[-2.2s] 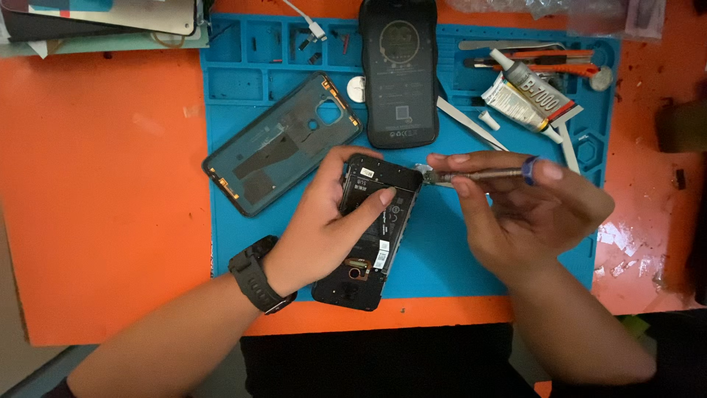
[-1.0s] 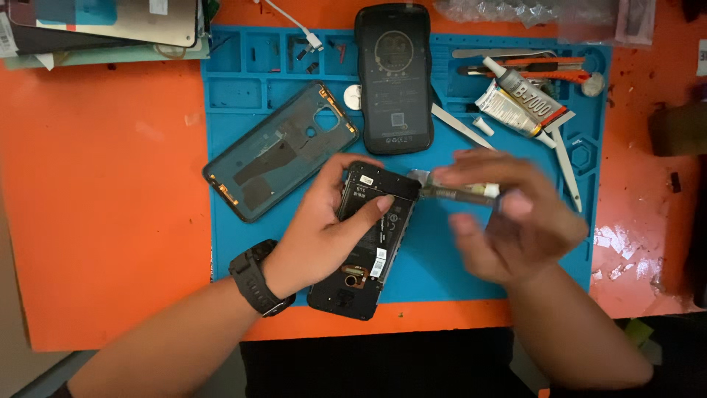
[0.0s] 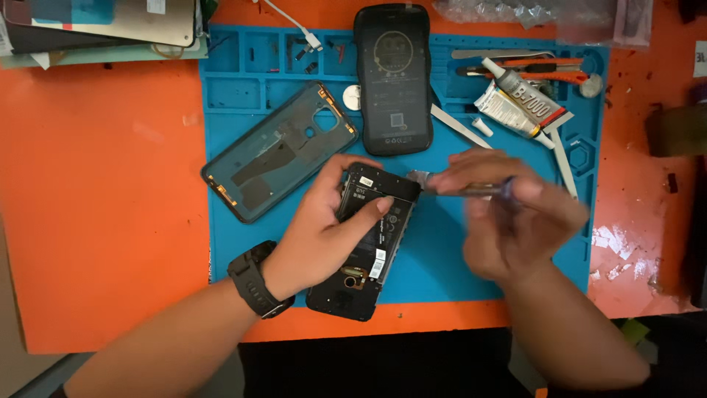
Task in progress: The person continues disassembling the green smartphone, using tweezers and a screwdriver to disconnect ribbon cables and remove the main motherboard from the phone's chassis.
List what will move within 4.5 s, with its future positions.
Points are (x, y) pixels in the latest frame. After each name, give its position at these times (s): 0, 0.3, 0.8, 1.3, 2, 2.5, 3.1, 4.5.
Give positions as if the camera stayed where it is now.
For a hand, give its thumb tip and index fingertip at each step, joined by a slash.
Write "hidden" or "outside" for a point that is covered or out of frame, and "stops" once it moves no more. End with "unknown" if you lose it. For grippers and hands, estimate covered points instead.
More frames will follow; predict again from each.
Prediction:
opened black smartphone: (363, 242) (363, 243) (365, 243) (364, 244) (364, 242) (364, 242) (364, 242) (352, 223)
precision screwdriver with blue cap: (468, 190) (466, 196) (474, 185) (474, 182) (480, 154) (464, 161) (468, 183) (468, 149)
left hand: (387, 200)/(380, 173) (387, 200)/(381, 174) (388, 201)/(382, 174) (388, 201)/(383, 174) (405, 218)/(406, 201) (402, 212)/(402, 205) (399, 220)/(404, 214) (335, 165)/(347, 156)
right hand: (477, 195)/(520, 189) (464, 207)/(520, 203) (484, 197)/(532, 180) (480, 194)/(532, 169) (470, 159)/(534, 110) (457, 170)/(516, 113) (412, 215)/(406, 204) (441, 193)/(435, 188)

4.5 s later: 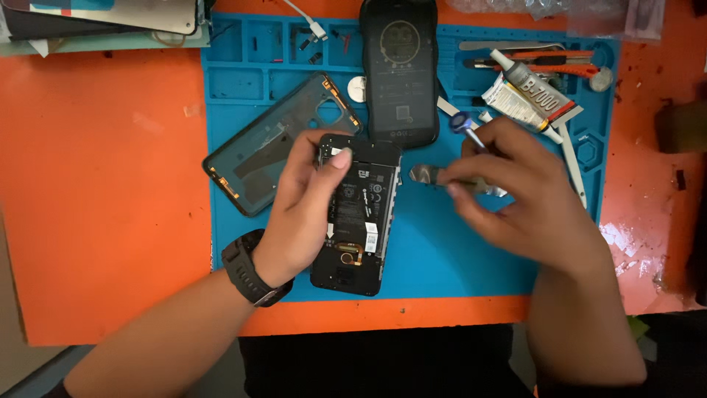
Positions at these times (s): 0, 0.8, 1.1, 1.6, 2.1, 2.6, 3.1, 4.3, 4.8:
opened black smartphone: (357, 216) (390, 236) (388, 236) (387, 236) (385, 237) (382, 237) (382, 234) (387, 240) (384, 241)
precision screwdriver with blue cap: (476, 140) (498, 186) (477, 192) (474, 202) (468, 209) (457, 208) (450, 200) (462, 198) (454, 179)
left hand: (340, 156)/(351, 147) (407, 223)/(413, 169) (408, 222)/(416, 170) (406, 222)/(413, 171) (406, 223)/(413, 173) (405, 219)/(411, 170) (402, 213)/(403, 163) stops
right hand: (448, 186)/(442, 180) (479, 186)/(562, 188) (454, 197)/(536, 179) (444, 205)/(539, 205) (435, 212)/(525, 218) (428, 211)/(497, 221) (444, 211)/(484, 209) (463, 223)/(497, 206) (443, 195)/(498, 168)

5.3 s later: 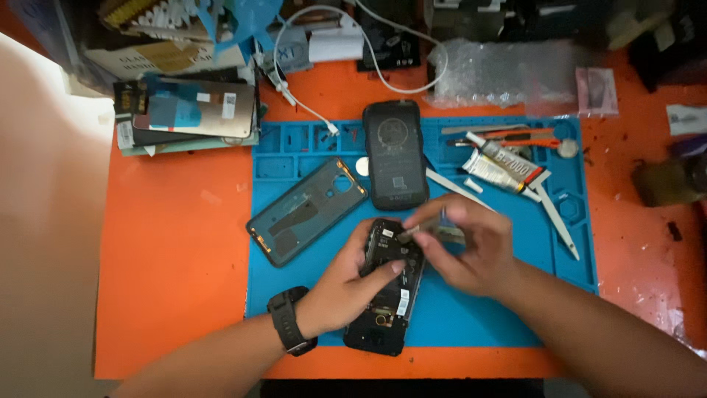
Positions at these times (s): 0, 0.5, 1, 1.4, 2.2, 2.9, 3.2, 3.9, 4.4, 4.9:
opened black smartphone: (387, 287) (384, 278) (383, 284) (378, 283) (358, 260) (371, 266) (388, 288) stops
precision screwdriver with blue cap: (422, 226) (452, 199) (453, 189) (437, 221) (437, 207) (470, 166) (451, 222) (417, 237) (412, 243) (407, 249)
left hand: (400, 265)/(400, 228) (399, 258)/(378, 203) (393, 249)/(396, 246) (397, 256)/(402, 251) (342, 225)/(340, 204) (332, 216)/(380, 202) (393, 254)/(405, 228) stops
right hand: (419, 242)/(450, 211) (439, 215)/(487, 167) (447, 201)/(489, 154) (409, 255)/(399, 244) (430, 247)/(436, 240) (464, 193)/(498, 133) (438, 235)/(495, 214) (405, 249)/(439, 218) (394, 247)/(402, 246) (402, 257)/(409, 258)

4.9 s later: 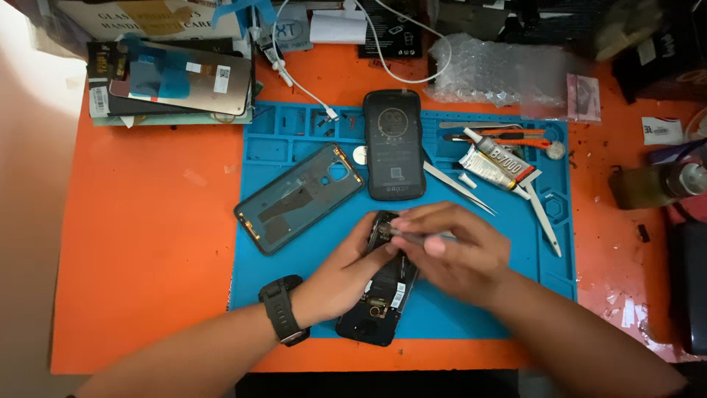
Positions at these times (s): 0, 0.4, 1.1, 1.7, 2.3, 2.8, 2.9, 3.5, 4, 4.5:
precision screwdriver with blue cap: (413, 238) (411, 226) (402, 238) (409, 242) (414, 234) (417, 232) (417, 234) (417, 237) (421, 228) (447, 189)
left hand: (390, 245)/(406, 219) (401, 255)/(420, 231) (394, 244)/(411, 227) (394, 251)/(413, 229) (394, 255)/(411, 226) (404, 258)/(422, 229) (398, 255)/(413, 225) (392, 254)/(408, 227) (393, 254)/(409, 228) (397, 248)/(391, 212)
right hand: (404, 246)/(419, 245) (400, 234)/(422, 218) (398, 240)/(407, 237) (397, 252)/(413, 247) (408, 248)/(430, 229) (417, 241)/(432, 227) (415, 248)/(432, 230) (406, 250)/(430, 236) (434, 236)/(442, 222) (429, 201)/(478, 152)

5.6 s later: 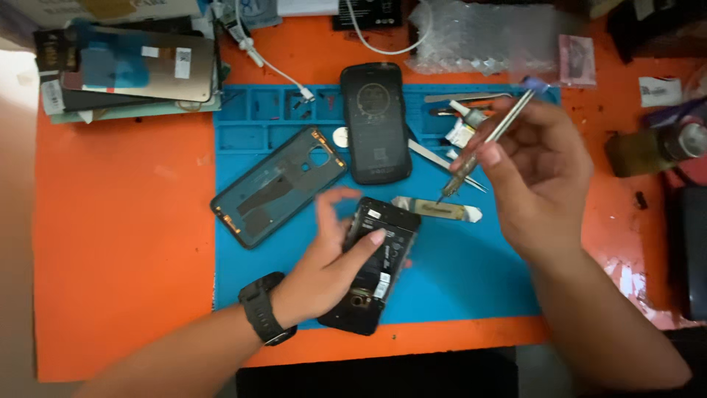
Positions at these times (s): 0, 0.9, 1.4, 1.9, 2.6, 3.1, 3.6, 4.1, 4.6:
opened black smartphone: (370, 266) (366, 264) (364, 263) (351, 240) (350, 240) (347, 236) (330, 210) (404, 224) (383, 231)
precision screwdriver with blue cap: (488, 140) (428, 175) (410, 235) (429, 213) (440, 200) (451, 198) (469, 195) stops
left hand: (379, 234)/(362, 201) (385, 235)/(388, 235) (380, 232)/(388, 226) (323, 195)/(336, 168) (318, 189)/(337, 162) (330, 198)/(331, 165) (271, 201)/(305, 145) (323, 223)/(369, 213) (387, 262)/(384, 203)
right hand: (484, 145)/(498, 111) (424, 181)/(421, 158) (398, 235)/(386, 223) (428, 217)/(421, 218) (445, 203)/(428, 195) (454, 208)/(452, 200) (377, 286)/(363, 210) (470, 153)/(448, 133) (441, 200)/(435, 152)

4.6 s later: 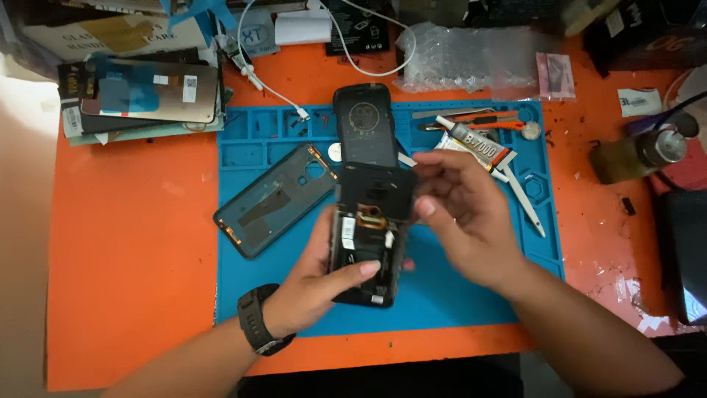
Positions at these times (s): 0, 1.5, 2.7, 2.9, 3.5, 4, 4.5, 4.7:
opened black smartphone: (370, 235) (339, 212) (326, 187) (326, 194) (324, 191) (307, 177) (299, 177) (301, 179)
silver pointed tweezers: (407, 160) (407, 160) (407, 160) (407, 160) (438, 163) (447, 199) (421, 207) (419, 207)
left hand: (373, 263)/(371, 209) (353, 236)/(336, 178) (351, 247)/(323, 167) (355, 254)/(315, 170) (350, 242)/(316, 166) (360, 252)/(295, 161) (358, 253)/(287, 163) (363, 256)/(290, 162)
right hand: (422, 204)/(416, 161) (446, 204)/(461, 187) (397, 215)/(400, 200) (452, 175)/(461, 161) (472, 186)/(460, 174) (425, 219)/(425, 204) (408, 228)/(410, 214) (408, 229)/(410, 217)

